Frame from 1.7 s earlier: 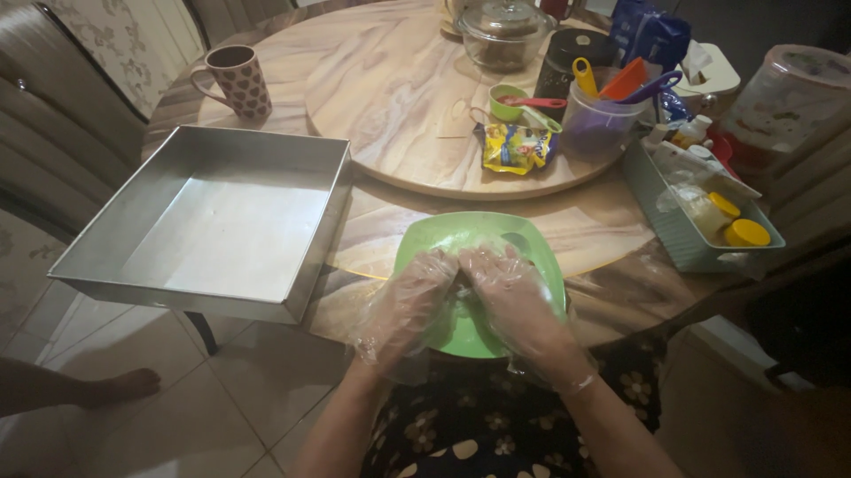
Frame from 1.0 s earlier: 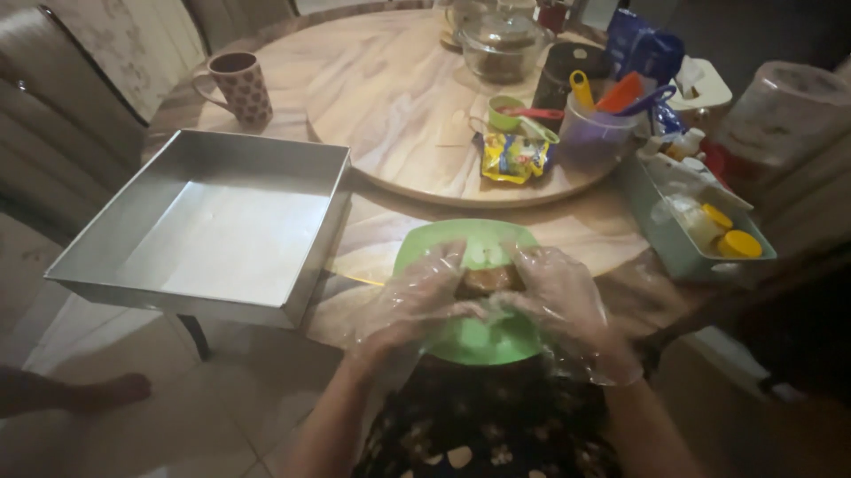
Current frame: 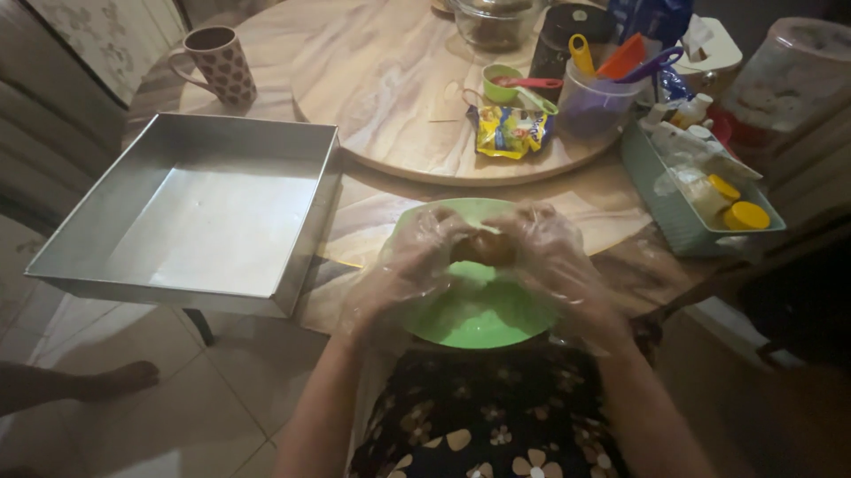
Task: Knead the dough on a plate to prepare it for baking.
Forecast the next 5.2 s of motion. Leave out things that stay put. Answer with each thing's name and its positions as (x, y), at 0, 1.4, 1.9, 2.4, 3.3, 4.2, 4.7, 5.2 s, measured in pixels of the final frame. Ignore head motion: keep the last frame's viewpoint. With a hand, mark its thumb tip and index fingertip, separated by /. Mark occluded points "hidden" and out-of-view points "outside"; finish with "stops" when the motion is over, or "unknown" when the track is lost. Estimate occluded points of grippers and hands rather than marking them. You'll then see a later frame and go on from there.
brown dough: (485, 247) (479, 271) (480, 270) (476, 267) (470, 264) (472, 263) (458, 267) (467, 267)
green plastic plate: (475, 274) (475, 274) (475, 274) (475, 274) (475, 274) (475, 274) (484, 288) (485, 288)
left hand: (477, 238)/(469, 232) (449, 310)/(458, 236) (442, 274)/(461, 228) (490, 277)/(491, 240) (475, 271)/(475, 263) (481, 253)/(473, 262) (486, 303)/(425, 217) (468, 297)/(400, 221)
right hand: (494, 285)/(492, 222) (500, 303)/(490, 239) (491, 238)/(484, 247) (475, 297)/(480, 271) (500, 284)/(484, 238) (469, 295)/(480, 284) (453, 307)/(441, 267) (442, 283)/(448, 263)

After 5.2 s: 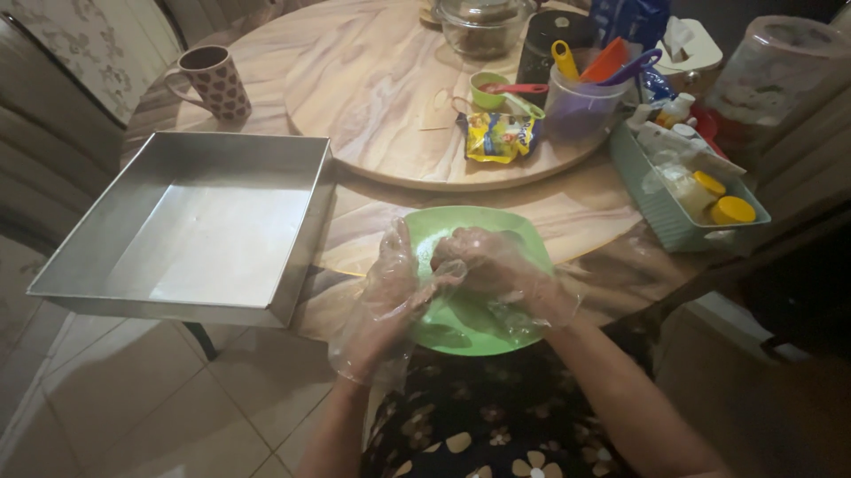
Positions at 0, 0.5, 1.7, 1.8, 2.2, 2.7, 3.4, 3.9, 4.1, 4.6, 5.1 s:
brown dough: (460, 263) (473, 268) (474, 266) (476, 267) (457, 269) (451, 279) (473, 280) (465, 269) (467, 270) (452, 278) (467, 260)
left hand: (460, 290)/(392, 219) (474, 305)/(407, 218) (432, 279)/(383, 218) (435, 283)/(385, 220) (458, 297)/(415, 219) (465, 288)/(453, 244) (460, 314)/(461, 286) (443, 261)/(457, 274) (452, 283)/(458, 262) (434, 270)/(431, 228) (453, 262)/(444, 237)
right hand: (436, 280)/(442, 260) (474, 249)/(465, 238) (449, 278)/(442, 263) (462, 263)/(452, 240) (461, 237)/(438, 226) (465, 291)/(446, 263) (507, 241)/(485, 244) (481, 286)/(469, 260) (477, 275)/(467, 258) (458, 330)/(447, 269) (454, 314)/(437, 268)

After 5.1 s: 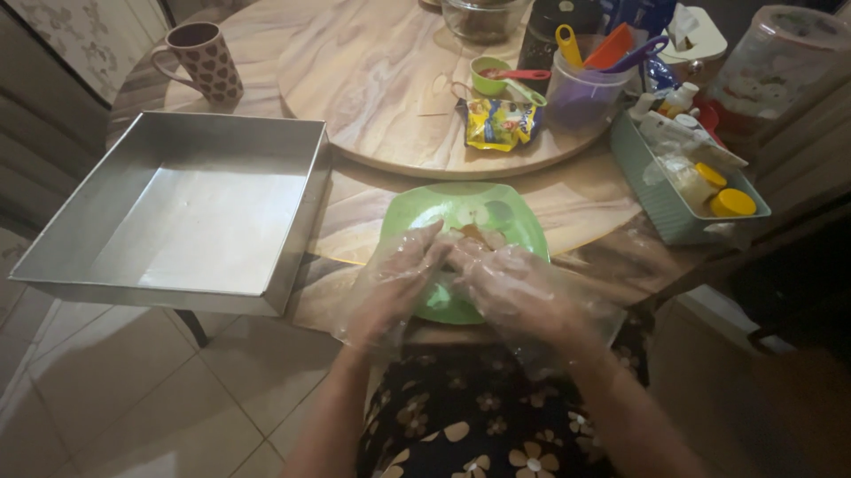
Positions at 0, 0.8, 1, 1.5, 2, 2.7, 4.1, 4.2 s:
brown dough: (467, 246) (471, 247) (474, 249) (448, 258) (470, 262) (472, 244) (451, 254) (448, 252)
left hand: (452, 248)/(442, 223) (476, 291)/(477, 268) (469, 282)/(475, 260) (434, 282)/(426, 244) (454, 299)/(445, 234) (469, 266)/(459, 254) (399, 286)/(394, 261) (397, 285)/(391, 260)
right hand: (454, 299)/(437, 254) (484, 278)/(482, 226) (478, 280)/(483, 226) (453, 288)/(445, 228) (507, 293)/(490, 234) (475, 249)/(469, 229) (466, 241)/(463, 227) (462, 243)/(465, 237)

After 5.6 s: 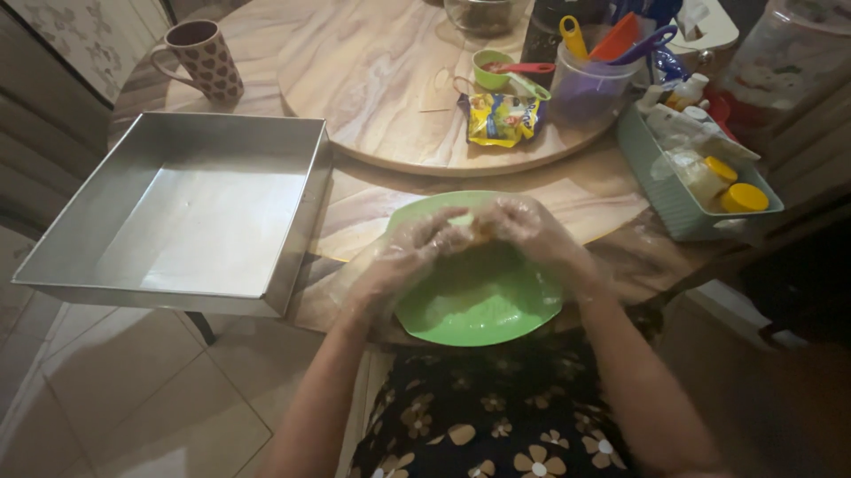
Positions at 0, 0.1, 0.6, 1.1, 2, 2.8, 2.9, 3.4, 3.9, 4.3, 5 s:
brown dough: (479, 232) (473, 248) (466, 255) (454, 247) (448, 259) (468, 263) (467, 256) (442, 268) (446, 265) (452, 268) (458, 266)
left hand: (462, 237)/(468, 213) (457, 244)/(461, 220) (479, 299)/(449, 232) (446, 294)/(433, 225) (419, 290)/(397, 212) (452, 296)/(455, 237) (438, 281)/(441, 230) (414, 274)/(411, 235) (418, 276)/(406, 222) (418, 281)/(395, 220) (405, 277)/(389, 239)
right hand: (480, 231)/(480, 212) (486, 248)/(483, 229) (475, 282)/(466, 227) (466, 276)/(481, 221) (455, 275)/(446, 241) (491, 304)/(476, 247) (510, 295)/(488, 248) (461, 283)/(437, 250) (456, 267)/(432, 262) (437, 297)/(418, 253) (439, 315)/(428, 258)

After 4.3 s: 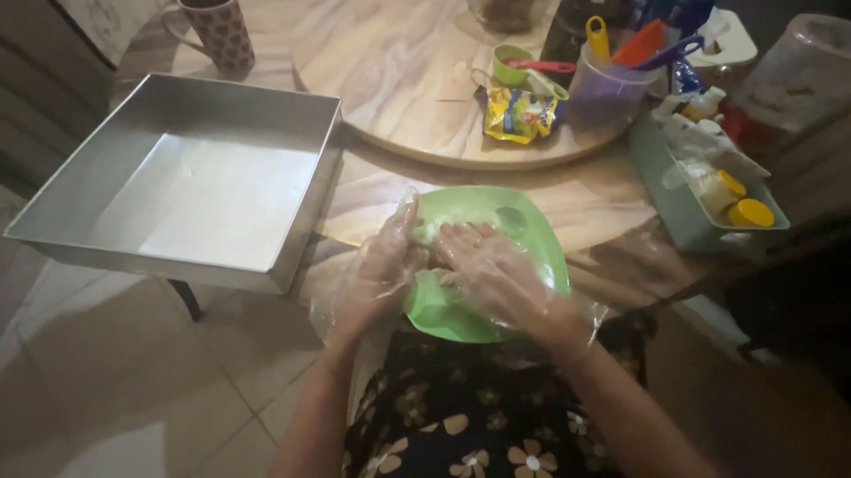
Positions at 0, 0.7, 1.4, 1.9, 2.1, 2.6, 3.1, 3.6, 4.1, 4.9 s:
left hand: (429, 260)/(410, 195) (418, 254)/(403, 214) (427, 254)/(416, 188) (427, 257)/(416, 187) (411, 236)/(409, 189) (410, 242)/(395, 188) (416, 244)/(399, 186) (427, 251)/(408, 185) (441, 278)/(406, 197) (411, 226)/(406, 184)
right hand: (442, 279)/(427, 234) (447, 296)/(440, 238) (516, 273)/(502, 268) (472, 310)/(455, 263) (487, 294)/(471, 276) (474, 276)/(456, 242) (480, 239)/(462, 232) (489, 234)/(476, 231) (525, 286)/(510, 257) (508, 316)/(492, 274)

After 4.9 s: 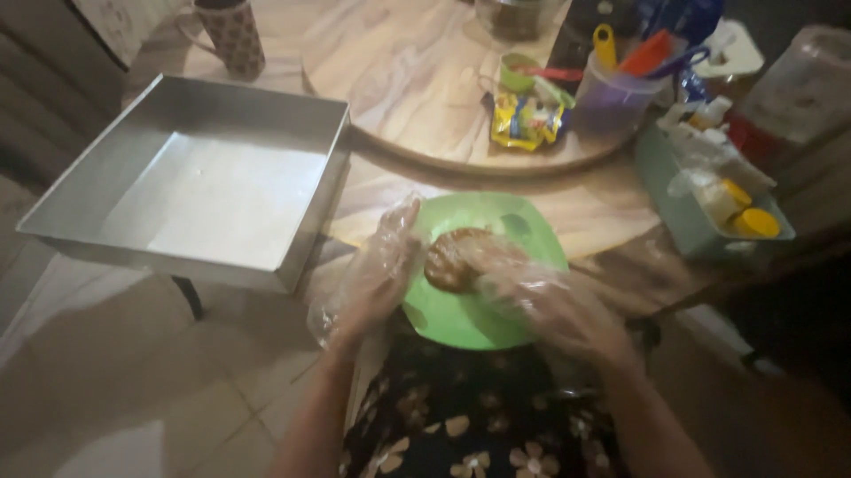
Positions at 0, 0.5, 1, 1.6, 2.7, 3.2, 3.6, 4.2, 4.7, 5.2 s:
green plastic plate: (484, 270) (478, 267) (475, 263) (473, 265) (474, 271) (475, 269) (471, 270) (472, 274) (471, 268) (467, 264)
left hand: (421, 238)/(415, 195) (408, 236)/(408, 196) (401, 233)/(402, 193) (386, 212)/(390, 184) (394, 218)/(392, 201) (395, 213)/(399, 200) (392, 214)/(396, 205) (392, 217)/(400, 203) (386, 218)/(395, 205) (381, 217)/(392, 205)
right hand: (515, 330)/(499, 287) (475, 277)/(452, 253) (473, 239)/(460, 213) (436, 263)/(439, 231) (517, 249)/(495, 261) (494, 231)/(486, 235) (490, 257)/(485, 244) (475, 214)/(475, 213) (502, 231)/(495, 216) (525, 268)/(503, 243)

